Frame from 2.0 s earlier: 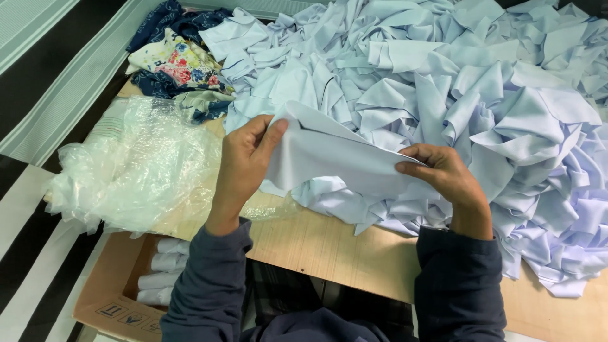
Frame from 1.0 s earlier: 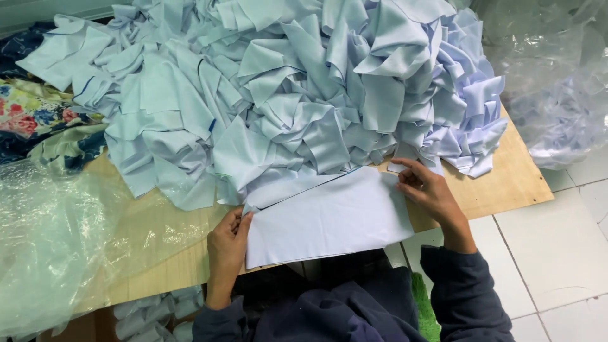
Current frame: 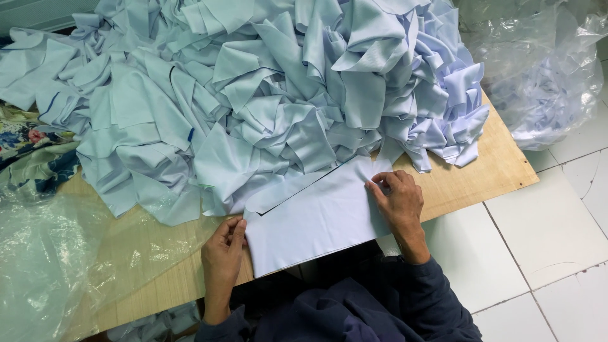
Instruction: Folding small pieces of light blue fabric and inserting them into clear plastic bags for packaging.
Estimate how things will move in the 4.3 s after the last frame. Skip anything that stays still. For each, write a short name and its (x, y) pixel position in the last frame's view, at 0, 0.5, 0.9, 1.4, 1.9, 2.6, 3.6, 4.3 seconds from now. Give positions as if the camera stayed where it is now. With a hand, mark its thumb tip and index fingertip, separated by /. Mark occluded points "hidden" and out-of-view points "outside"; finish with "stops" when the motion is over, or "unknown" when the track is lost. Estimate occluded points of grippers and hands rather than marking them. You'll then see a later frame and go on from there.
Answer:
light blue fabric piece: (315, 217) (315, 218) (329, 213) (324, 216) (332, 219) (328, 222) (332, 216) (323, 222)
left hand: (243, 223)/(246, 220) (245, 225)/(245, 221) (246, 226)/(246, 220) (283, 279)/(277, 256) (272, 276)/(275, 265) (264, 273)/(265, 266) (263, 243)/(260, 234) (260, 225)/(252, 223)
right hand: (368, 185)/(375, 183) (374, 184)/(373, 178) (396, 181)/(401, 164) (385, 203)/(392, 199) (410, 204)/(412, 191) (405, 234)/(402, 233) (388, 173)/(390, 166) (373, 184)/(370, 181)

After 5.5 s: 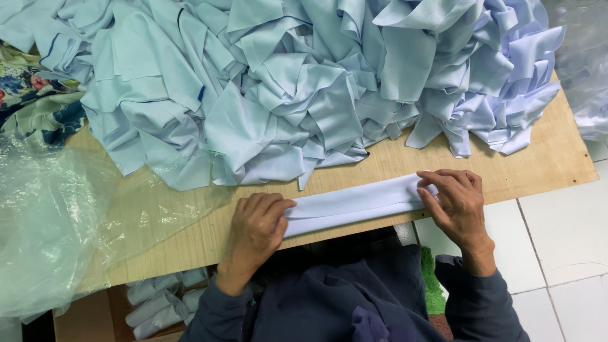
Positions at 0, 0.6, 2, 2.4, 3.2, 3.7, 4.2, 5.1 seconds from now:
light blue fabric piece: (353, 204) (352, 204) (335, 203) (324, 208) (323, 206) (367, 199) (375, 194) (380, 185)
left hand: (282, 213)/(293, 205) (342, 213)/(344, 199) (296, 206)/(299, 191) (297, 209)/(299, 203) (296, 205)/(298, 186) (355, 247)/(353, 225) (365, 230)/(360, 227) (374, 201)/(370, 183)
right hand: (420, 188)/(418, 174) (414, 188)/(423, 180) (359, 187)/(361, 162) (326, 198)/(323, 168) (337, 204)/(329, 182) (380, 174)/(369, 166) (372, 234)/(374, 224) (392, 203)/(401, 187)

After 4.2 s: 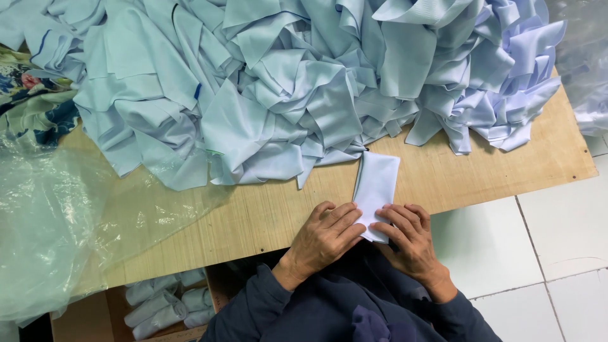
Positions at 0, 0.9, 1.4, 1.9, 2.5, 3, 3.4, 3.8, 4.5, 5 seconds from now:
light blue fabric piece: (375, 193) (380, 185) (381, 184) (385, 188) (382, 184) (351, 208) (315, 221) (289, 217) (217, 206) (216, 206)
clear plastic bag: (161, 211) (161, 211) (161, 211) (161, 211) (161, 211) (161, 211) (147, 212) (157, 229) (172, 233) (188, 227)
left hand: (365, 230)/(360, 227) (374, 201)/(370, 183) (383, 218)/(372, 191) (380, 208)/(376, 194) (377, 175)/(371, 167) (321, 203)/(317, 199) (220, 197)/(207, 195) (217, 221)/(209, 221) (241, 234)/(235, 231) (219, 229)/(196, 210)
right hand: (372, 234)/(373, 223) (392, 202)/(401, 186) (385, 203)/(392, 188) (396, 211)/(396, 197) (393, 183)/(394, 167) (364, 209)/(370, 196) (330, 222)/(334, 210) (303, 215)/(309, 209) (239, 193)/(258, 193) (236, 194)/(251, 195)

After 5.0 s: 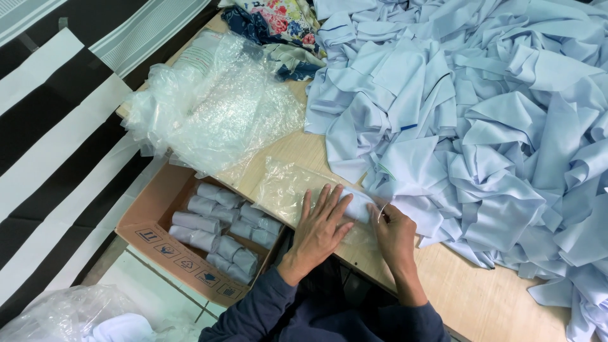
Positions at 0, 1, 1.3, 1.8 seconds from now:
light blue fabric piece: (356, 204) (320, 190) (314, 190) (290, 177)
clear plastic bag: (318, 199) (312, 194) (313, 196) (303, 191)
left hand: (354, 222)/(351, 196) (341, 223)/(345, 193) (327, 206)/(321, 180) (324, 206)/(328, 181)
right hand: (371, 208)/(377, 218) (347, 212)/(341, 207) (328, 215)/(328, 207) (318, 214)/(323, 213)

